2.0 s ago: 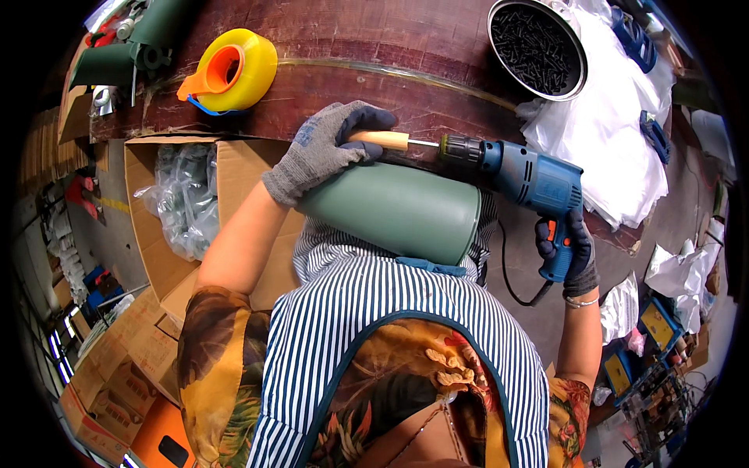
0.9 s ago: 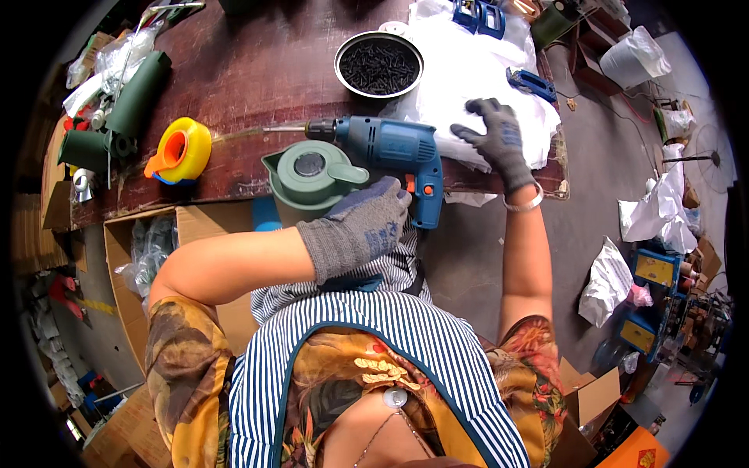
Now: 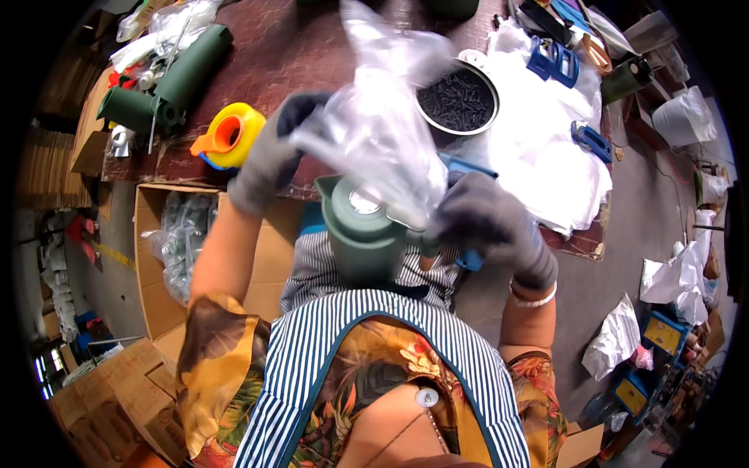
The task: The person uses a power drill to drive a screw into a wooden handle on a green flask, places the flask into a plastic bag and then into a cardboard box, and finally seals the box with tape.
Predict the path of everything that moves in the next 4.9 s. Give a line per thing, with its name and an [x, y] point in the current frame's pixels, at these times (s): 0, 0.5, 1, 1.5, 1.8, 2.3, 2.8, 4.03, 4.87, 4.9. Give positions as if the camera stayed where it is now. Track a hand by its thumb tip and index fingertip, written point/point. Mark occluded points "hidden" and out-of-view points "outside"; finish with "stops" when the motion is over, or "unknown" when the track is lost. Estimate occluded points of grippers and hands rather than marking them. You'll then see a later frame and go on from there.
green flask with wooden handle: [366, 234] [349, 233] [317, 274] [170, 327] [208, 339] hidden hidden hidden hidden hidden
clear plastic bag: [380, 123] [337, 201] [317, 256] [173, 313] [204, 337] hidden hidden hidden hidden hidden
green flask with wooden handle: hidden hidden hidden hidden hidden [444, 0] [444, 0] [444, 0] [336, 45] [338, 43]
blue stapler: [591, 140] [591, 140] [591, 140] [591, 140] [591, 140] [591, 140] [582, 134] [590, 173] stops
left hand: [329, 136]/[336, 103] [313, 267]/[314, 249] [321, 259]/[350, 228] [169, 352]/[160, 345] [239, 310]/[234, 310] [223, 315]/[221, 312] [534, 231]/[558, 199] outside outside outside
right hand: [456, 236]/[445, 204] [402, 275]/[396, 265] [413, 314]/[408, 298] [357, 268]/[345, 245] [364, 290]/[350, 266] [557, 183]/[575, 166] [573, 129]/[573, 110] [533, 209]/[550, 186] [522, 200]/[534, 179] [520, 201]/[531, 181]

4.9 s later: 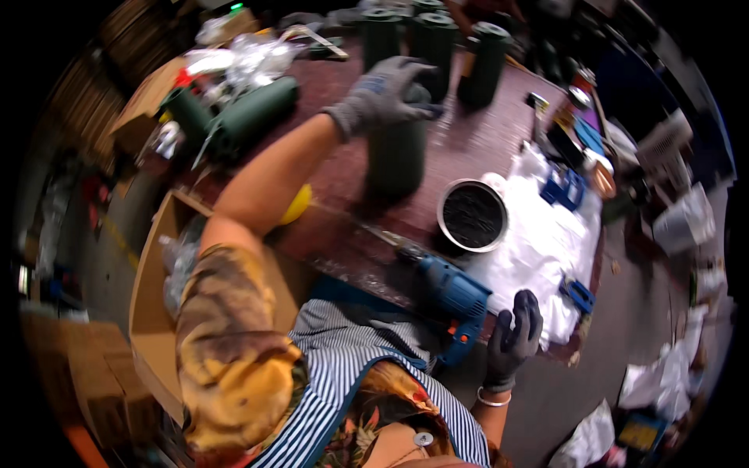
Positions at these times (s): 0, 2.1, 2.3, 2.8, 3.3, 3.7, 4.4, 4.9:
green flask with wooden handle: [397, 146] [389, 162] stops
long metal hook rod: [222, 111] [280, 151] [267, 198] [248, 78] [218, 117] [225, 116] [236, 113] [236, 113]
green flask body without lid: [255, 113] [255, 113] [255, 113] [255, 113] [258, 107] [216, 99] [181, 142] [173, 143]
left hand: [416, 100]/[419, 64] [236, 208]/[236, 181] [235, 268]/[228, 238] [222, 139]/[221, 130] [246, 113]/[235, 118] [222, 131]/[225, 123] [180, 180]/[183, 185] [189, 155]/[173, 163]
right hand: [508, 314]/[521, 299] [494, 350]/[506, 335] [489, 345]/[499, 329] [460, 326]/[467, 306] [443, 313]/[449, 292] [425, 309]/[429, 286] [411, 299]/[413, 277] [403, 301]/[404, 278]

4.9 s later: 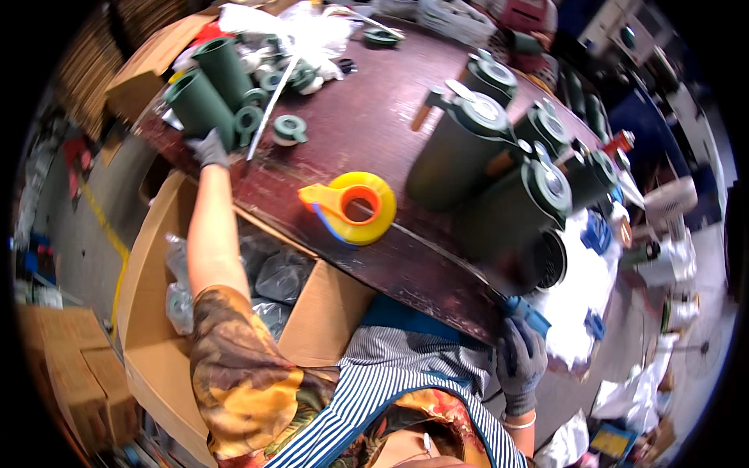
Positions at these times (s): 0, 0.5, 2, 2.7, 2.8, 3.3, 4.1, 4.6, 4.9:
blue power drill: [527, 316] [527, 316] [522, 354] [524, 354] [524, 353] [523, 351] [525, 353] [528, 354] [537, 373]
green flask with wooden handle: [513, 213] [515, 246] [454, 359] [454, 359] [454, 359] [454, 359] [454, 359] [456, 362] [450, 359]
green flask body without lid: [200, 109] [218, 115] stops
black screw: hidden hidden hidden hidden hidden [464, 269] [468, 272] [466, 271] [459, 313]
left hand: [217, 127]/[194, 133] [584, 241]/[581, 171] [537, 267]/[556, 253] [458, 247]/[459, 240] [455, 257]/[455, 251] [464, 264]/[466, 258] [468, 266]/[475, 263] [455, 298]/[460, 274] [439, 320]/[453, 297]
right hand: [503, 343]/[511, 324] [527, 368]/[541, 352] [505, 388]/[535, 371] [507, 392]/[531, 375] [507, 391]/[528, 374] [507, 391]/[533, 374] [509, 392]/[533, 375] [538, 385]/[521, 377] [552, 395]/[532, 395]

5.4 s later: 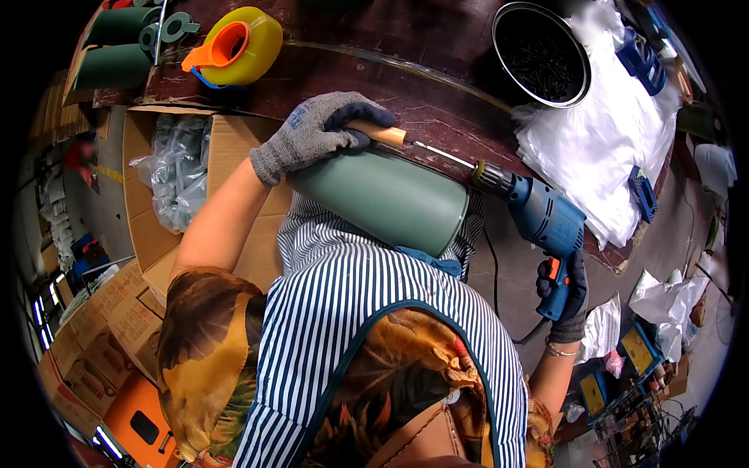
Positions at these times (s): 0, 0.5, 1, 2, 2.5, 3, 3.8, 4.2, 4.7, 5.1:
blue power drill: [545, 216] [533, 198] [530, 196] [524, 187] [500, 137] stops
green flask with wooden handle: [380, 199] [387, 196] [385, 193] [396, 253] [464, 218] [464, 218] [374, 180] [344, 235] [121, 242] [194, 238]
clear plastic bag: hidden hidden hidden hidden hidden [580, 77] [358, 143] [343, 225] [118, 256] [190, 238]
left hand: [361, 143]/[384, 118] [361, 145]/[379, 121] [360, 143]/[377, 120] [340, 200]/[367, 162] [511, 265]/[531, 265] [546, 33]/[547, 19] [301, 215]/[310, 185] [328, 189]/[353, 159] [145, 277]/[132, 269] [215, 229]/[214, 223]
right hand: [579, 253]/[552, 253] [573, 230]/[532, 233] [566, 231]/[528, 222] [545, 227]/[525, 208] [608, 143]/[608, 138] [640, 92]/[628, 77] [426, 272]/[424, 257] [443, 271]/[443, 257] [435, 241]/[436, 213] [433, 255]/[433, 230]

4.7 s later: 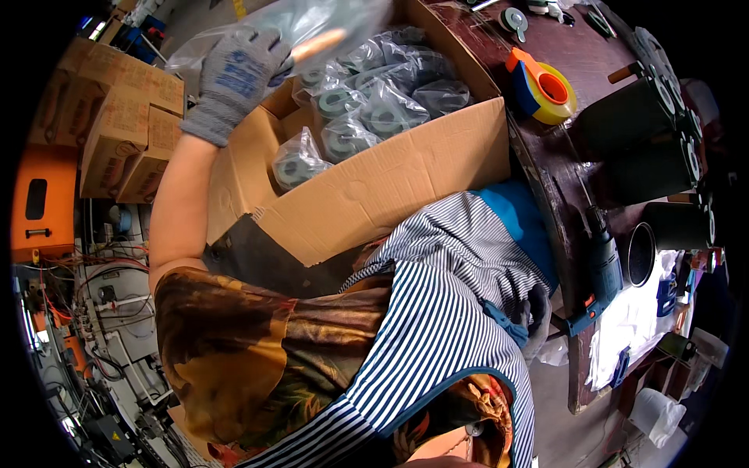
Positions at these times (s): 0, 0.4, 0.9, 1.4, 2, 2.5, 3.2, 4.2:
blue power drill: [604, 267] [604, 267] [604, 267] [604, 267] [595, 314] [598, 317] [591, 317] [584, 320]
green flask with wooden handle: [310, 29] [293, 119] hidden hidden hidden hidden hidden hidden
clear plastic bag: [307, 29] [292, 114] hidden hidden hidden hidden hidden hidden
green flask with wooden handle: [620, 117] [620, 117] [630, 116] [600, 129] [523, 261] stops
left hand: [288, 76]/[293, 54] [319, 135]/[321, 131] [677, 115]/[671, 82] [631, 127]/[654, 91] [518, 221]/[545, 180] [633, 244]/[641, 233] [581, 196]/[582, 197] [554, 230]/[571, 220]
right hand: [525, 305]/[541, 289] [523, 313]/[537, 296] [564, 310]/[599, 319] [560, 311]/[599, 324] [554, 332]/[588, 349] [553, 334]/[588, 352] [552, 337]/[573, 349] [557, 358]/[558, 347]

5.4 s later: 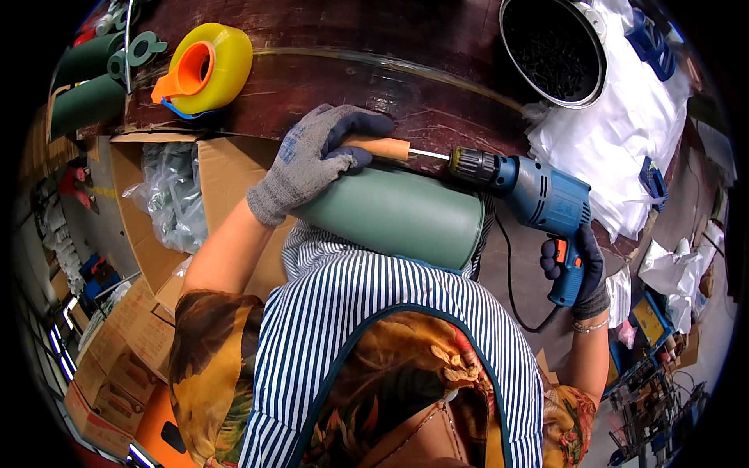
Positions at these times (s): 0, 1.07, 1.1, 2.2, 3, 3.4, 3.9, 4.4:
blue power drill: [547, 197] [543, 192] [544, 192] [523, 164] stops
green flask with wooden handle: [392, 215] [391, 216] [392, 216] [380, 160] [389, 184] stops
clear plastic bag: hidden hidden hidden hidden [520, 29] [506, 31] [302, 115] [294, 156]
left hand: [363, 160]/[376, 125] [361, 159]/[372, 124] [361, 158]/[372, 123] [479, 237]/[493, 230] [468, 3]/outside [410, 8]/outside [286, 164]/[253, 143] [325, 218]/[330, 202]
right hand: [587, 225]/[552, 230] [581, 227]/[546, 215] [581, 226]/[547, 215] [589, 145]/[606, 146] [608, 150]/[591, 123] [607, 87]/[605, 58] [480, 238]/[466, 226] [457, 200]/[455, 184]

